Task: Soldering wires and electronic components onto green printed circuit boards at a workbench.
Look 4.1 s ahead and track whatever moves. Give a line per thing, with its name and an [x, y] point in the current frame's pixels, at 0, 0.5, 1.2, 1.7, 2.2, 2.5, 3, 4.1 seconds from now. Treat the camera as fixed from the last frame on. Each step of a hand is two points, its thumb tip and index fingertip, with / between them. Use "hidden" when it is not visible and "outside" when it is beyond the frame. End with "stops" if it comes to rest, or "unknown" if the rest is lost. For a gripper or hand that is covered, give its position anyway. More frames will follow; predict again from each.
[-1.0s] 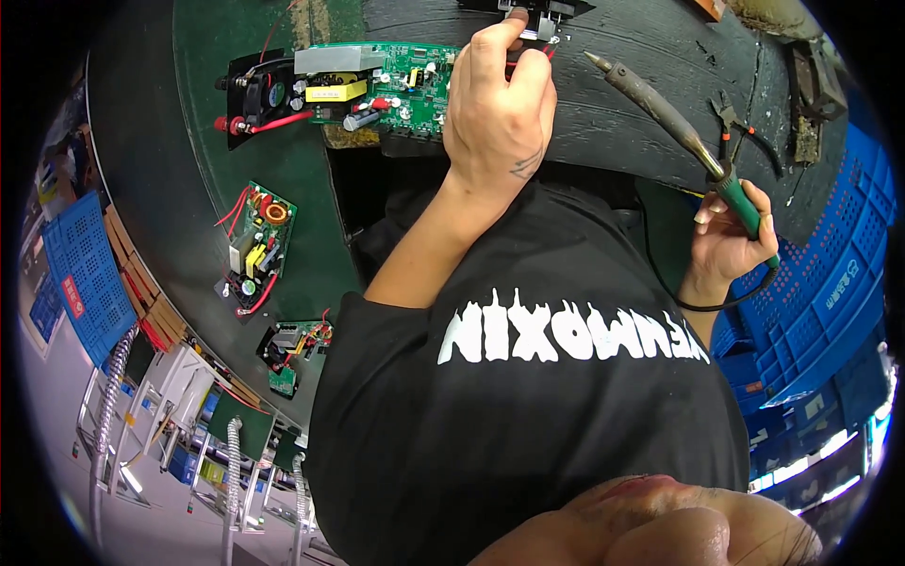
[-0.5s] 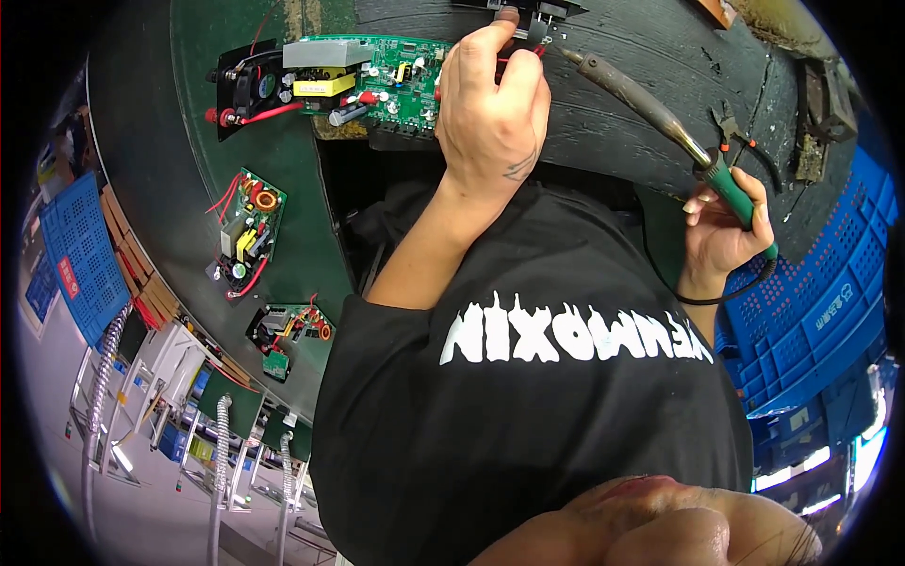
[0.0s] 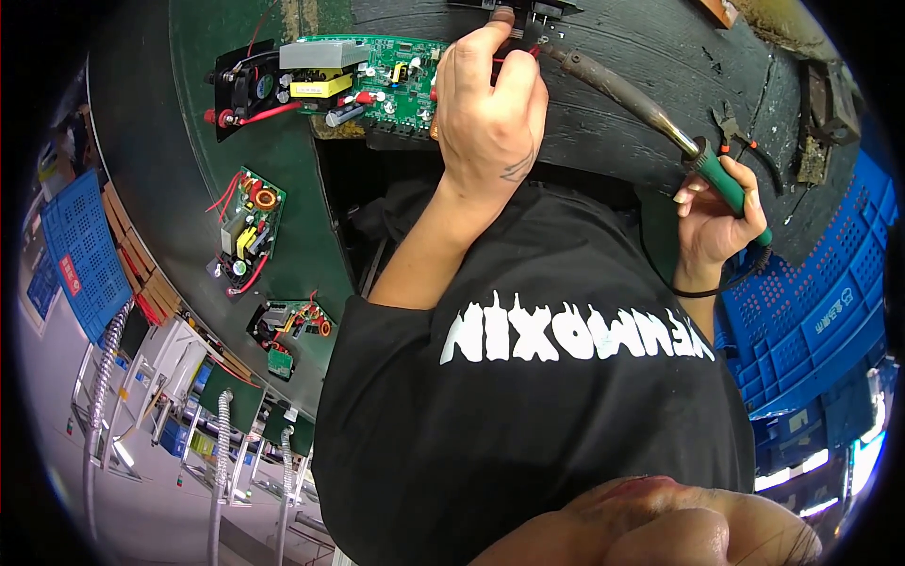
green-handled soldering iron: [667, 127] [669, 127] [667, 124] [681, 123] [685, 127] [686, 127] [686, 127] [666, 121]
right hand: [760, 198]/[723, 154] [761, 196]/[724, 153] [756, 193]/[723, 151] [766, 202]/[737, 158] [767, 205]/[738, 161] [767, 206]/[740, 163] [768, 205]/[740, 162] [757, 190]/[720, 145]

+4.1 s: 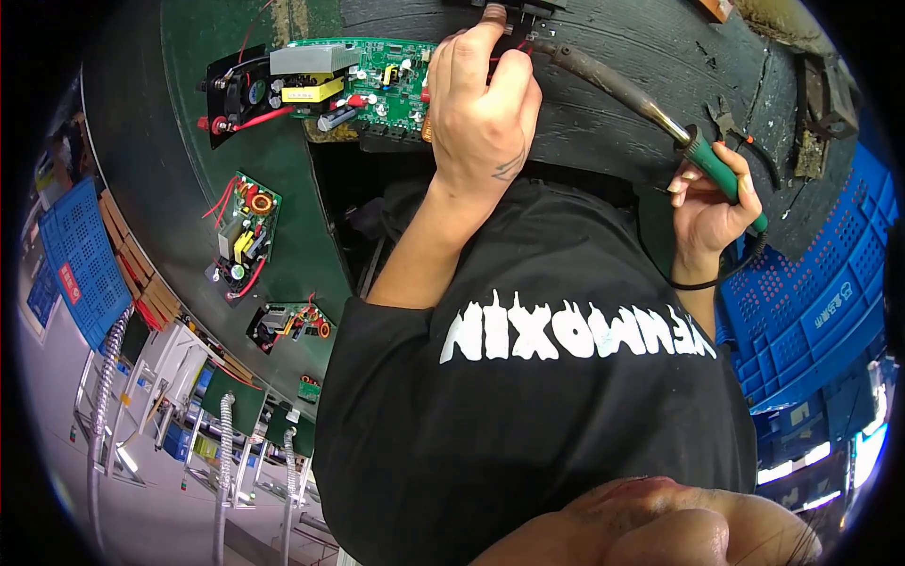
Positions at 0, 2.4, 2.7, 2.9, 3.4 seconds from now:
green-handled soldering iron: [658, 116] [675, 119] [675, 120] [685, 120] [725, 99]
right hand: [752, 183]/[714, 139] [763, 191]/[730, 148] [763, 192]/[731, 150] [768, 192]/[736, 150] [783, 160]/[760, 130]

